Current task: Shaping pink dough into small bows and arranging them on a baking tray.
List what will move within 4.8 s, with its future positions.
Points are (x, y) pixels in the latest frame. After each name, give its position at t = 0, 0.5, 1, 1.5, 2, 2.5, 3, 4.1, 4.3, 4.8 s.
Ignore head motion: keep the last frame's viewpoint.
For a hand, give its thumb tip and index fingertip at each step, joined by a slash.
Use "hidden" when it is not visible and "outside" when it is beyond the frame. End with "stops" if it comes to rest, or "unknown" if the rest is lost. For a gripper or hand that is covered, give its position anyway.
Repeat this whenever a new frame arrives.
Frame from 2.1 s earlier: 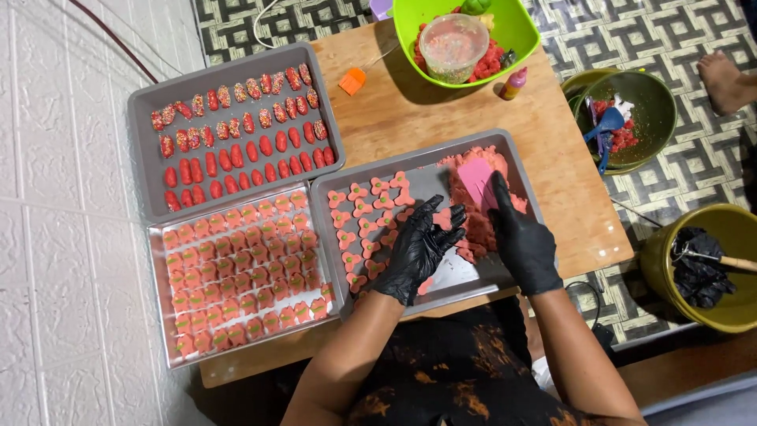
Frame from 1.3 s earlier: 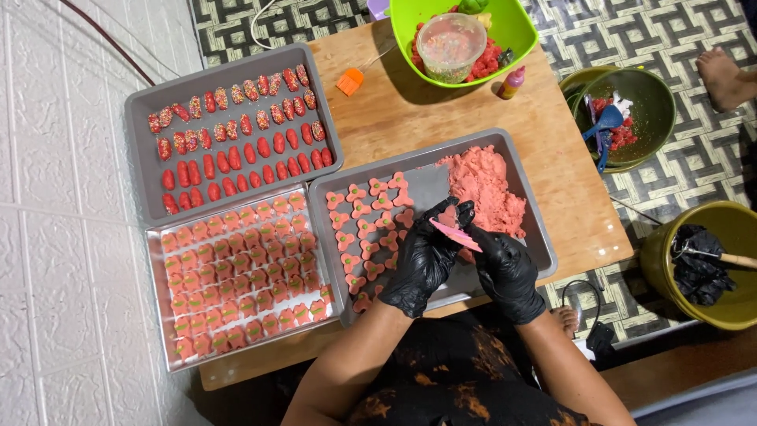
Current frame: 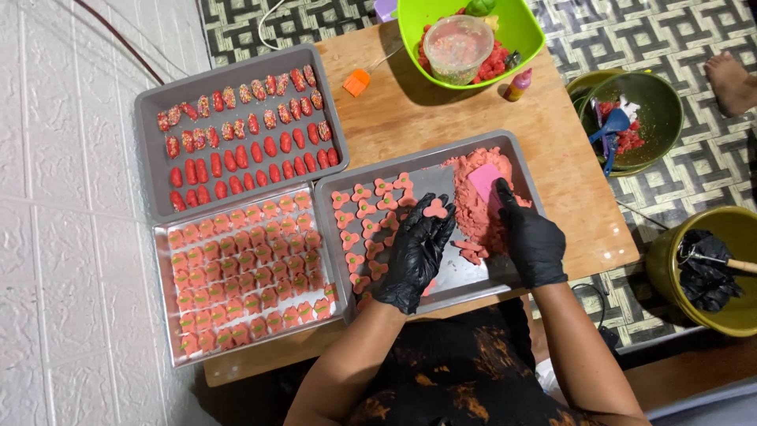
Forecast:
pink silicone spatula: (490, 188) (498, 204) (486, 196) (486, 196) (486, 196) (486, 196) (486, 196) (486, 196) (486, 196) (495, 210)
small pink dough bow: (435, 209) (446, 213) (448, 217) (451, 221) (453, 224) hidden hidden hidden hidden (442, 216)
left hand: (432, 219)/(432, 199) (442, 218)/(444, 197) (452, 217)/(453, 202) (451, 219)/(453, 205) (457, 215)/(457, 200) (459, 231)/(459, 217) (460, 230)/(460, 217) (460, 234)/(459, 215) (463, 239)/(461, 215) (434, 217)/(444, 201)
right hand: (502, 214)/(499, 188) (504, 223)/(518, 197) (457, 274)/(451, 216) (466, 289)/(456, 213) (469, 283)/(466, 209) (455, 282)/(456, 211) (455, 284)/(457, 214) (460, 237)/(459, 217) (462, 239)/(456, 226) (515, 246)/(520, 216)

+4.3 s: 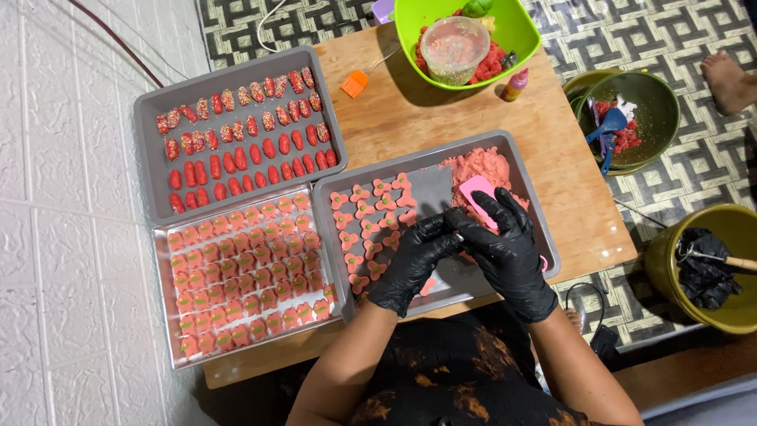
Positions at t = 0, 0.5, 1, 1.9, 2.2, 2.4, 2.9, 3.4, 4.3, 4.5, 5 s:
pink silicone spatula: (478, 194) (491, 208) (486, 209) (451, 233) (459, 231) (465, 228) (487, 214) (502, 201) (479, 190) stops
left hand: (460, 237)/(458, 214) (431, 216)/(441, 200) (434, 217)/(434, 198) (427, 217)/(420, 197) (431, 216)/(426, 197) (435, 219)/(430, 202) (442, 216)/(439, 195) (438, 215)/(441, 196) (425, 221)/(425, 206) (430, 220)/(430, 206) (439, 222)/(442, 211)
right hand: (459, 238)/(453, 224) (512, 245)/(517, 215) (500, 242)/(499, 220) (483, 258)/(467, 232) (487, 258)/(470, 230) (490, 257)/(473, 228) (491, 253)/(489, 231) (518, 245)/(508, 217) (464, 189)/(471, 186) (471, 205)/(472, 200) (462, 226)/(456, 207)

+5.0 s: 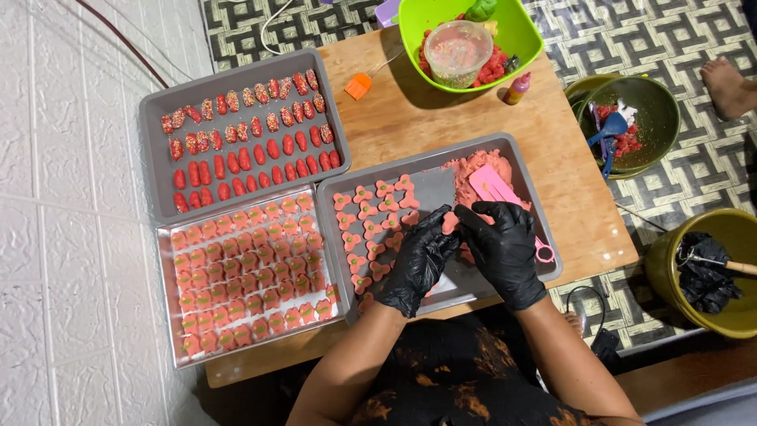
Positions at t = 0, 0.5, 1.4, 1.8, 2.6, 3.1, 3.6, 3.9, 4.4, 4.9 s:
pink silicone spatula: (499, 193) (499, 193) (499, 193) (499, 193) (499, 193) (498, 193) (469, 213) (477, 208) (482, 204) (470, 191)
left hand: (442, 223)/(445, 212) (457, 227)/(455, 210) (453, 226)/(453, 213) (455, 233)/(453, 214) (455, 233)/(454, 215) (445, 224)/(449, 201) (439, 221)/(437, 203) (437, 220)/(440, 205) (434, 218)/(434, 206) (436, 225)/(436, 211)
right hand: (465, 227)/(459, 208) (457, 229)/(459, 218) (449, 232)/(455, 218) (458, 230)/(463, 211) (499, 223)/(488, 208) (508, 228)/(519, 203) (484, 245)/(492, 226) (491, 240)/(499, 220) (493, 236)/(505, 215) (458, 246)/(456, 210)

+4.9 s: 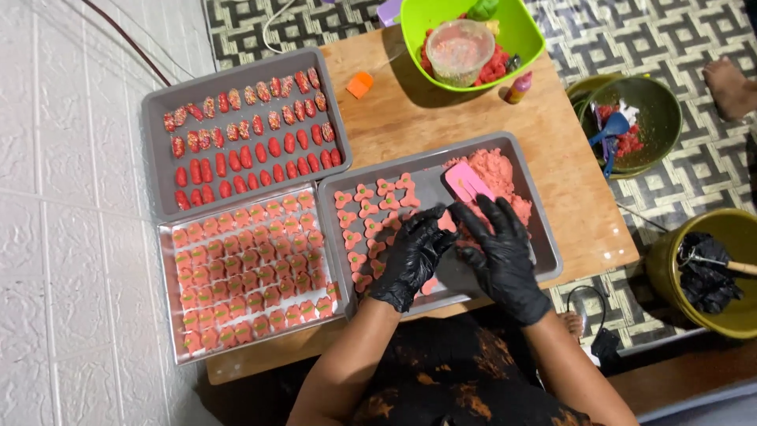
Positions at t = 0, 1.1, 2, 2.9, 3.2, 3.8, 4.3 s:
small pink dough bow: (446, 221) (432, 236) (401, 242) (317, 239) (320, 242) (361, 231) hidden
left hand: (436, 223)/(436, 209) (422, 235)/(424, 216) (386, 237)/(393, 220) (295, 244)/(302, 222) (296, 246)/(304, 225) (359, 244)/(352, 217) (474, 264)/(479, 238)
right hand: (458, 244)/(456, 208) (436, 257)/(439, 215) (460, 258)/(455, 237) (452, 238)/(452, 230) (412, 198)/(408, 189) (440, 212)/(441, 203) (576, 208)/(501, 174)

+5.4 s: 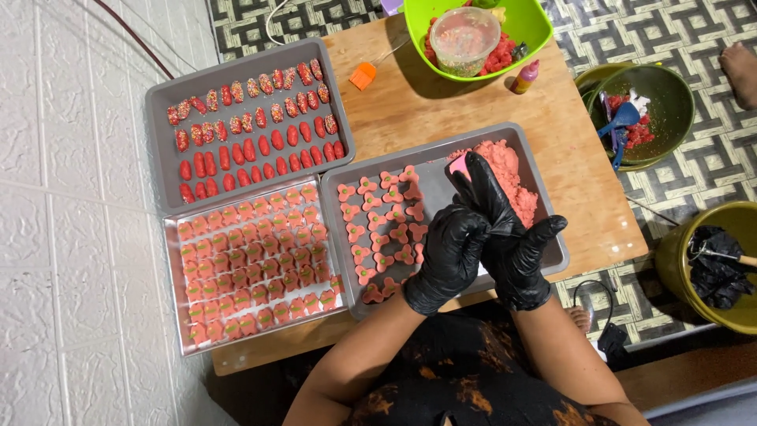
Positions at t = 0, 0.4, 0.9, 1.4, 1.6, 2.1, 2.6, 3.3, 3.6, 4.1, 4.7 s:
small pink dough bow: hidden hidden hidden hidden hidden hidden (456, 245) (462, 246) (464, 241) (431, 215) (399, 212)
left hand: (486, 229)/(487, 220) (492, 221)/(488, 215) (477, 230)/(482, 230) (472, 233)/(475, 215) (463, 220)/(463, 198) (487, 244)/(487, 228) (441, 253)/(444, 222) (464, 263)/(452, 241) (475, 251)/(464, 238) (438, 226)/(431, 201) (409, 221)/(398, 198)
right hand: (565, 217)/(480, 166) (556, 234)/(477, 172) (535, 228)/(465, 173) (479, 196)/(462, 178) (455, 201)/(443, 191) (485, 199)/(472, 178) (491, 241)/(485, 230) (486, 271)/(481, 259) (483, 259)/(475, 237) (486, 256)/(474, 248) (481, 255)/(479, 251)

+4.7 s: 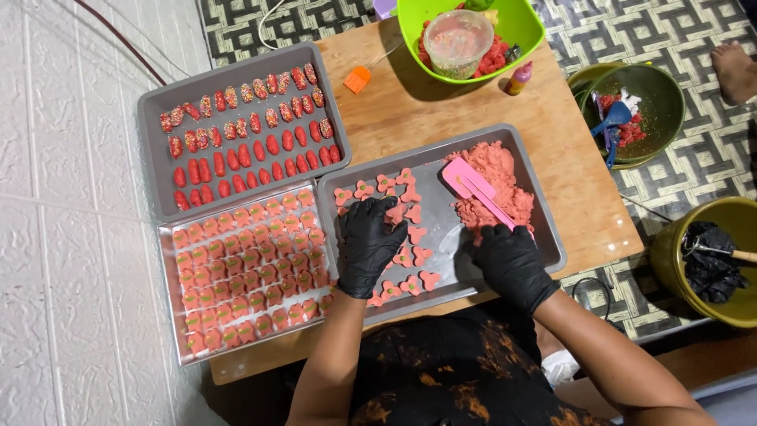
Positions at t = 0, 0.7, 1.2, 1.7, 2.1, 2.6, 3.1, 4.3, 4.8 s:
small pink dough bow: (395, 213) (436, 250) (386, 227) (362, 235) (357, 235) (363, 236) (422, 250) (458, 236) (463, 240)
left hand: (406, 222)/(394, 198) (434, 261)/(439, 233) (389, 240)/(389, 208) (372, 239)/(360, 210) (370, 239)/(356, 214) (376, 240)/(362, 217) (423, 258)/(430, 234) (460, 240)/(459, 226) (464, 244)/(458, 225)
right hand: (478, 254)/(476, 250) (474, 263)/(462, 258) (475, 262)/(468, 261) (459, 256)/(458, 252) (440, 289)/(434, 285) (428, 252)/(429, 242) (449, 239)/(455, 232) (484, 246)/(475, 226) (478, 248)/(468, 229)

